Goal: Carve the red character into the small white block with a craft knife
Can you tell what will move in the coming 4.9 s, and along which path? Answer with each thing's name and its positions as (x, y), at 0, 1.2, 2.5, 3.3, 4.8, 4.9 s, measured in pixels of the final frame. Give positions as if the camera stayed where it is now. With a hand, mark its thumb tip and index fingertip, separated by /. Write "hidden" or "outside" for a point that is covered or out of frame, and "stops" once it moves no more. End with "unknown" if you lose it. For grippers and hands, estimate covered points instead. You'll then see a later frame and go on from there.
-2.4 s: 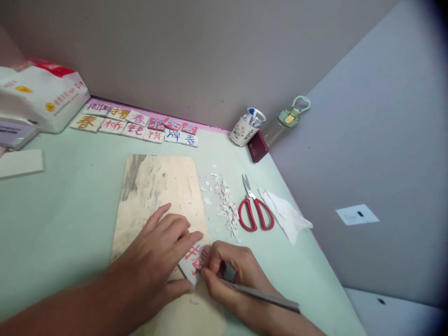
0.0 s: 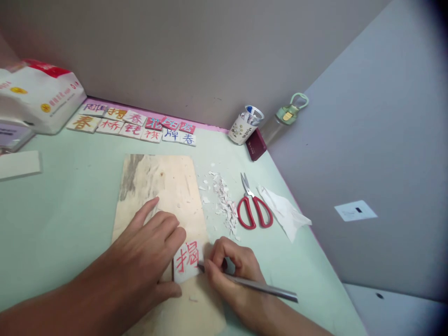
small white block with red character: (187, 259) (187, 269) stops
silver craft knife: (248, 283) (250, 287) (238, 311) (251, 291) (248, 288) (250, 287)
left hand: (177, 288)/(178, 255) (174, 274)/(184, 263) (173, 266)/(182, 261) (183, 295)/(183, 272) (173, 284)/(199, 265) (172, 283)/(199, 265)
right hand: (208, 263)/(223, 277) (210, 259)/(226, 277) (209, 275)/(221, 293) (209, 261)/(226, 282) (208, 268)/(224, 281) (209, 269)/(227, 282)

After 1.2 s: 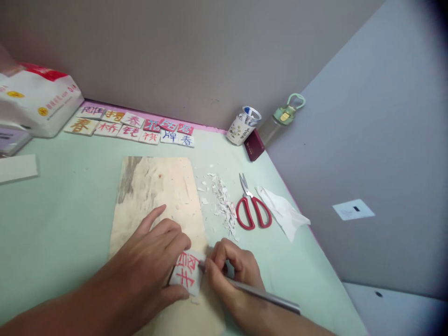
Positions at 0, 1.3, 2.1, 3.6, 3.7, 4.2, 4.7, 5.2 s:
silver craft knife: (249, 288) (236, 312) (250, 293) (247, 289) (249, 289) (249, 298) (249, 295) (238, 308)
left hand: (173, 276)/(183, 265) (172, 268)/(181, 263) (182, 298)/(181, 274) (172, 286)/(198, 266) (171, 285)/(198, 266) (174, 290)/(200, 261) (183, 291)/(197, 264) (186, 284)/(187, 268)
right hand: (209, 260)/(225, 279) (208, 277)/(219, 295) (208, 262)/(224, 284) (207, 270)/(223, 283) (208, 270)/(225, 283) (208, 274)/(224, 285) (209, 269)/(223, 284) (207, 266)/(219, 290)

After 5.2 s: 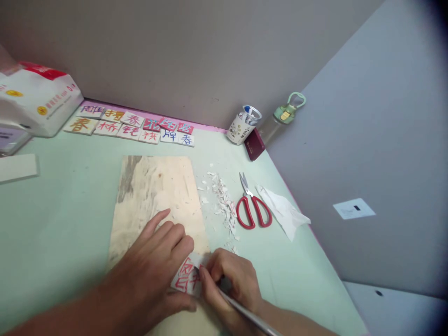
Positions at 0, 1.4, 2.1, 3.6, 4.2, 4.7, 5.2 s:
small white block with red character: (188, 276) (194, 265) (192, 269) (202, 255) stops
silver craft knife: (238, 307) (212, 316) (214, 311) (250, 294) (247, 299) (243, 305) (242, 310)
left hand: (186, 283)/(187, 267) (182, 258)/(186, 279) (170, 243)/(176, 262) (186, 262)/(194, 245) (184, 261)/(189, 251) stops
right hand: (207, 266)/(219, 289) (204, 276)/(201, 310) (203, 273)/(202, 305) (211, 255)/(223, 278) (209, 260)/(220, 282) (208, 266)/(216, 284) (209, 270)/(217, 289)

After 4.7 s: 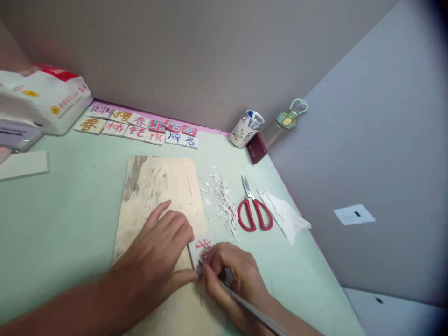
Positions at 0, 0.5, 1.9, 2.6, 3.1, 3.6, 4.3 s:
silver craft knife: (245, 304) (244, 309) (241, 304) (250, 303) (239, 309) (245, 286) (247, 291)
left hand: (184, 259)/(191, 251) (186, 258)/(191, 251) (189, 257)/(199, 244) (193, 262)/(199, 246) (190, 261)/(198, 246) (187, 253)/(199, 238) (182, 250)/(199, 238)
right hand: (211, 266)/(219, 284) (212, 270)/(220, 288) (210, 271)/(224, 295) (209, 274)/(224, 289) (209, 276)/(222, 303) (204, 265)/(218, 277) (207, 266)/(220, 280)

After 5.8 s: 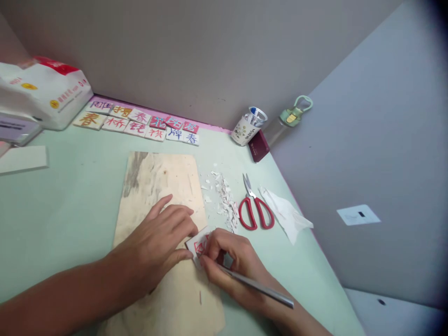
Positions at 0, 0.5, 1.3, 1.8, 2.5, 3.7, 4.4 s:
silver craft knife: (246, 281) (249, 282) (250, 283) (250, 284) (254, 278) (258, 297) (255, 288)
left hand: (186, 241)/(194, 243) (184, 237)/(190, 243) (186, 240)/(211, 229) (182, 245)/(212, 236) (188, 247)/(213, 236) (188, 247)/(214, 237) (184, 250)/(201, 237)
right hand: (207, 260)/(218, 268) (209, 265)/(221, 271) (210, 267)/(224, 274) (212, 267)/(225, 274) (215, 265)/(230, 272) (219, 271)/(233, 282) (216, 265)/(228, 278)

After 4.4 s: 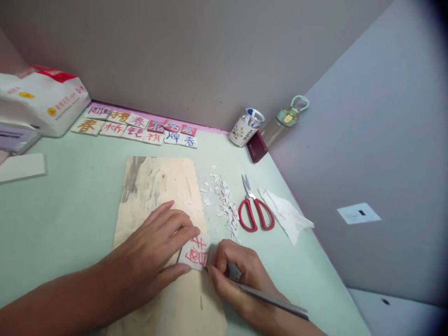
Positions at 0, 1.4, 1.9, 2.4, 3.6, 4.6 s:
small white block with red character: (195, 252) (187, 260) (187, 260) (188, 261) (190, 256) (189, 255)
silver craft knife: (255, 292) (253, 299) (251, 303) (254, 285) (251, 307) (252, 295)
left hand: (184, 254)/(200, 241) (191, 275)/(197, 250) (189, 270)/(195, 253) (184, 264)/(199, 250) (187, 259)/(198, 248) (173, 262)/(193, 248)
right hand: (216, 269)/(228, 282) (211, 259)/(225, 278) (212, 264)/(226, 281) (215, 255)/(229, 272) (213, 264)/(228, 283) (215, 264)/(227, 282)

